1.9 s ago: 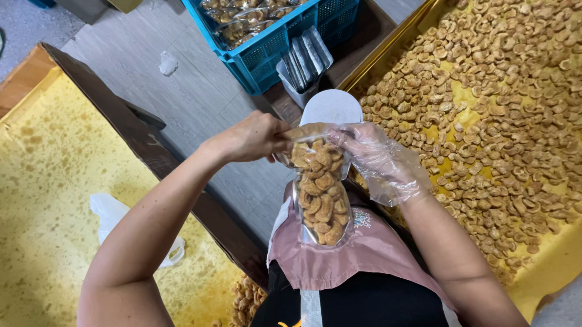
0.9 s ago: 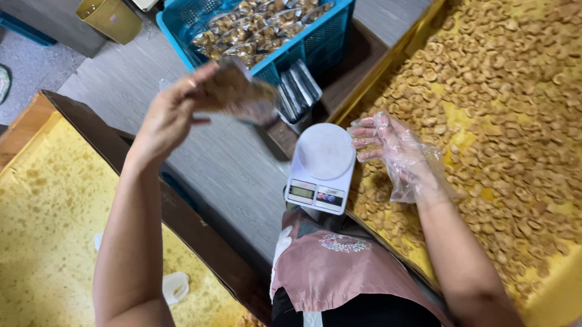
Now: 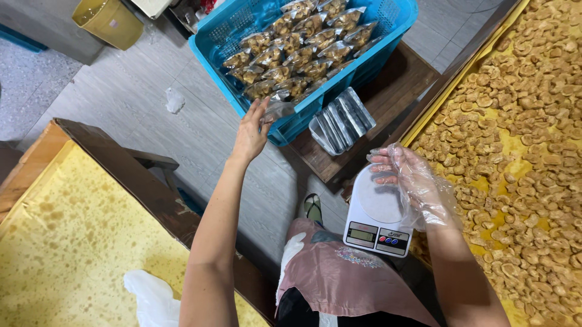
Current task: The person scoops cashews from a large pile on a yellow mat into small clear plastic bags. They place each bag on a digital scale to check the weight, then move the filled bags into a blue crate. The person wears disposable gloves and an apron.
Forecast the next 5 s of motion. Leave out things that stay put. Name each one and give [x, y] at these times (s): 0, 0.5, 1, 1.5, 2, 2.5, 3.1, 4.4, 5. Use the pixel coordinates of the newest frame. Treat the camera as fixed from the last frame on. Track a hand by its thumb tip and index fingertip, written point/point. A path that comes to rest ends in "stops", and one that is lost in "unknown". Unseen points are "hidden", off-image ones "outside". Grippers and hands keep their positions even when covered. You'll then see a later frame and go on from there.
clear silver-backed zip pouch: hidden hidden hidden [304, 138] [334, 309] outside outside outside outside
left hand: [267, 125]/[268, 98] [312, 135]/[309, 142] [324, 129]/[320, 129] [297, 151]/[281, 126] [305, 272]/[316, 288] outside outside outside outside
right hand: [396, 152]/[383, 151] [397, 141]/[384, 143] [405, 141]/[391, 146] [361, 149]/[360, 128] [283, 275]/[245, 269] outside outside outside outside

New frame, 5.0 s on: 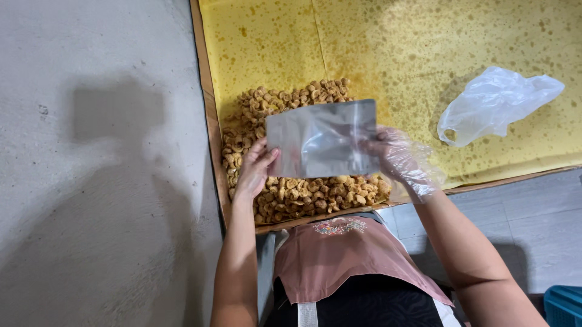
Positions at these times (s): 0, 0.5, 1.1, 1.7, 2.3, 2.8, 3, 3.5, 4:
clear silver-backed zip pouch: [322, 139] [328, 141] [325, 146] [326, 139] [287, 138] [287, 136] [285, 140] [286, 143] [332, 135]
left hand: [272, 148]/[266, 136] [285, 136]/[278, 127] [280, 139]/[285, 143] [324, 155]/[326, 151] [271, 150]/[279, 121] [268, 150]/[273, 122] [267, 153]/[271, 124] [274, 158]/[274, 128] [333, 146]/[331, 121]
right hand: [360, 144]/[356, 138] [363, 154]/[361, 146] [369, 155]/[365, 151] [332, 145]/[333, 134] [374, 167]/[391, 167] [326, 170]/[331, 141] [338, 169]/[331, 141] [336, 170]/[337, 150] [373, 115]/[373, 99]

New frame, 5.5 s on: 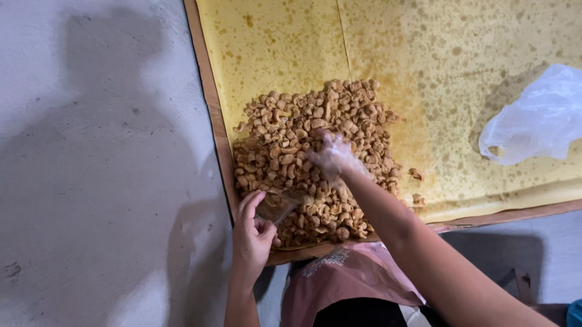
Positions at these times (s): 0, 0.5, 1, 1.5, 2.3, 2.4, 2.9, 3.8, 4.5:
clear silver-backed zip pouch: [277, 207] [279, 206] [323, 191] [362, 185] [347, 195] [338, 206] [311, 193] [329, 181] [343, 202]
left hand: [270, 223]/[261, 192] [275, 221]/[264, 192] [322, 203]/[316, 166] [370, 209]/[348, 162] [346, 209]/[343, 172] [332, 215]/[334, 178] [298, 214]/[298, 181] [327, 197]/[319, 161] [329, 213]/[333, 181]
right hand: [307, 155]/[326, 126] [313, 172]/[305, 147] [379, 168]/[373, 140] [398, 180]/[400, 174] [436, 147]/[415, 134] [421, 127]/[415, 118] [366, 77]/[387, 59] [369, 160]/[367, 142] [443, 133]/[428, 130]

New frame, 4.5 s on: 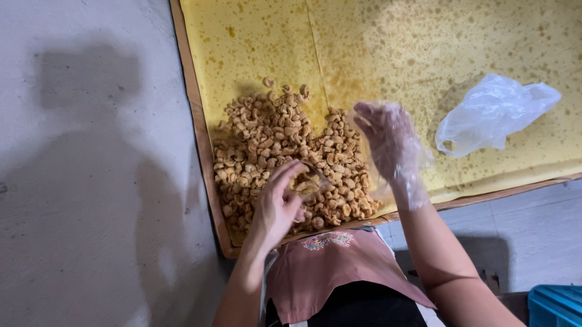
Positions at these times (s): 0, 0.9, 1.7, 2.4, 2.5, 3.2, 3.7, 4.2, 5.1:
clear silver-backed zip pouch: [309, 183] [257, 171] [306, 172] [324, 170] [322, 172] [305, 177] [284, 176] [284, 179] [327, 166]
left hand: [297, 193]/[299, 164] [247, 190]/[245, 169] [304, 183]/[298, 153] [325, 184]/[317, 155] [316, 180]/[319, 157] [295, 187]/[296, 159] [268, 196]/[270, 164] [272, 193]/[274, 165] [316, 172]/[325, 144]
right hand: [383, 111]/[372, 111] [278, 107]/[282, 94] [352, 131]/[337, 120] [355, 156]/[340, 140] [358, 161]/[351, 147] [406, 115]/[408, 109] [352, 104]/[349, 98] [342, 145]/[340, 138] [404, 153]/[407, 124]

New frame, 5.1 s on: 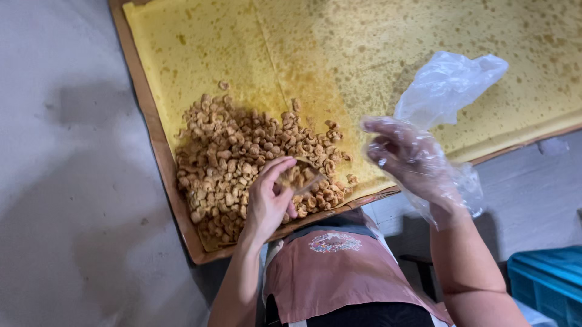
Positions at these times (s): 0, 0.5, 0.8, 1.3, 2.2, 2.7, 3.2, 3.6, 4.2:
clear silver-backed zip pouch: [299, 177] [361, 196] [448, 251] outside outside outside outside outside outside
left hand: [290, 184]/[294, 156] [346, 197]/[366, 172] [439, 253]/[467, 246] outside outside outside outside outside [537, 217]/[523, 192]
right hand: [366, 152]/[362, 124] [419, 210]/[424, 194] [482, 283]/[493, 272] outside outside outside outside outside outside

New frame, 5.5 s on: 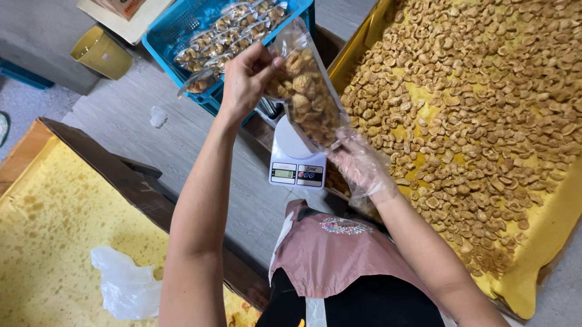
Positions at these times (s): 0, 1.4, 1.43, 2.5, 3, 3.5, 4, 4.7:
clear silver-backed zip pouch: [307, 89] [302, 106] [302, 106] [329, 196] [326, 204] [320, 205] [301, 119] [303, 112]
left hand: [283, 62]/[272, 71] [255, 175]/[226, 140] [265, 162]/[237, 126] [309, 149]/[305, 136] [297, 170]/[289, 166] [291, 163]/[281, 142] [285, 111]/[297, 95] [313, 129]/[306, 66]
right hand: [342, 134]/[338, 125] [324, 134]/[313, 123] [322, 136]/[310, 126] [340, 146]/[326, 134] [337, 149]/[332, 141] [332, 148]/[326, 144] [364, 118]/[364, 109] [361, 119]/[358, 109]

